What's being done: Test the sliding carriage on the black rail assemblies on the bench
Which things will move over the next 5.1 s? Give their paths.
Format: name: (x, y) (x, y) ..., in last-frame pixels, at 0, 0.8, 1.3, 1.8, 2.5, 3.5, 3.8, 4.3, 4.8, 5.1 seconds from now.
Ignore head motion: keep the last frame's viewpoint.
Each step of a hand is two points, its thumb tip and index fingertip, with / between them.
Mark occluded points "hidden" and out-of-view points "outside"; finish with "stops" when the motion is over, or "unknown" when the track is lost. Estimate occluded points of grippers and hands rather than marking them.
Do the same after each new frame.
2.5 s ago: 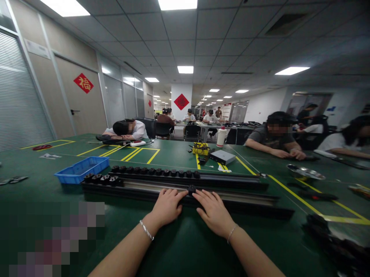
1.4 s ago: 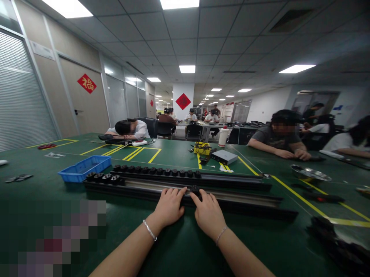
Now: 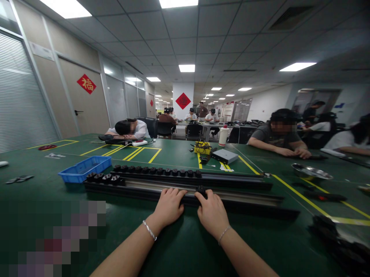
black wheeled sliding carriage: (201, 190) (206, 191) (209, 191) (210, 192) (217, 192) (220, 192) (223, 192) (225, 192) (230, 192) (232, 192)
right hand: (203, 206)/(196, 195) (207, 204)/(201, 197) (210, 205)/(202, 193) (210, 206)/(203, 193) (217, 205)/(210, 193) (216, 204)/(212, 196) (218, 206)/(216, 196) (215, 191)/(217, 185) (229, 192)/(229, 182) (229, 192)/(233, 184)

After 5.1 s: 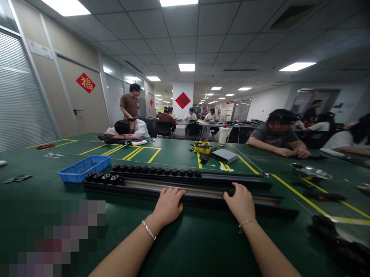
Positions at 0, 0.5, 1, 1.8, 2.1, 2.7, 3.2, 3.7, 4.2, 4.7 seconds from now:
black wheeled sliding carriage: (231, 192) (233, 192) (236, 193) (239, 193) (242, 194) (251, 195) (266, 197) (276, 198) (288, 201) (295, 204)
right hand: (228, 192)/(233, 183) (230, 193)/(234, 187) (233, 193)/(237, 186) (236, 193)/(239, 191) (238, 193)/(242, 189) (247, 193)/(252, 189) (259, 193)/(271, 193) (268, 195)/(281, 195) (279, 196)/(289, 200) (285, 198)/(294, 203)

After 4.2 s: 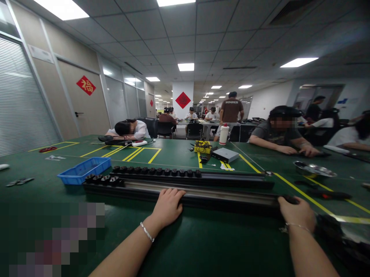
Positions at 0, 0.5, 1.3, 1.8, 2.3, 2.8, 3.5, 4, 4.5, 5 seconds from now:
black wheeled sliding carriage: (291, 201) (299, 204) (317, 211) (314, 214) (310, 216) hidden hidden hidden hidden hidden
black wheeled sliding carriage: (116, 182) (116, 182) (116, 182) (116, 182) (116, 182) (114, 181) (118, 182) (122, 184) (125, 186) (127, 185)
left hand: (181, 204)/(186, 194) (180, 204)/(186, 194) (180, 204)/(186, 194) (180, 204)/(186, 194) (173, 190)/(175, 183) (129, 180)/(111, 178) (128, 182)/(110, 180) (130, 185)/(114, 181) (132, 186)/(117, 182) (132, 185)/(119, 181)
right hand: (281, 196)/(292, 199) (288, 197)/(298, 203) (304, 206)/(323, 216) unknown

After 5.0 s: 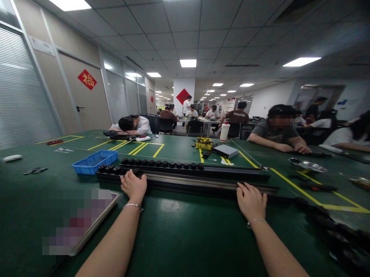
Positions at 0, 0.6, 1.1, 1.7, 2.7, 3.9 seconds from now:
black wheeled sliding carriage: (137, 174) (139, 173) (142, 174) (144, 174) (150, 175) (156, 176)
left hand: (142, 175)/(129, 171) (143, 175)/(133, 170) (143, 175)/(138, 170) (145, 175)/(141, 171) (151, 176)/(148, 172) (157, 176)/(155, 173)

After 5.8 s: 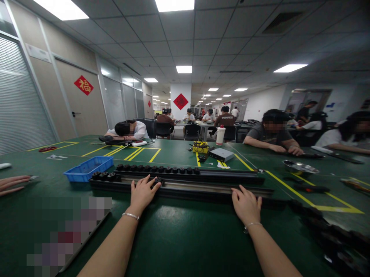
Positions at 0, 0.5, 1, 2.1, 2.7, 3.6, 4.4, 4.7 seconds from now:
black wheeled sliding carriage: (158, 182) (159, 182) (162, 182) (164, 182) (165, 182) (167, 182) (171, 183) (172, 183)
left hand: (158, 184)/(157, 179) (159, 185)/(158, 180) (160, 186)/(159, 180) (163, 185)/(161, 179) (163, 185)/(161, 181) (163, 185)/(162, 181) (168, 188)/(167, 181) unknown

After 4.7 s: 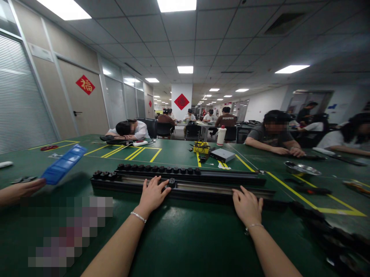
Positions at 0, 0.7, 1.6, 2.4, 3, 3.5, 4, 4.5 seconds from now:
black wheeled sliding carriage: (172, 183) (173, 183) (175, 183) (175, 184) (177, 184) (181, 185) stops

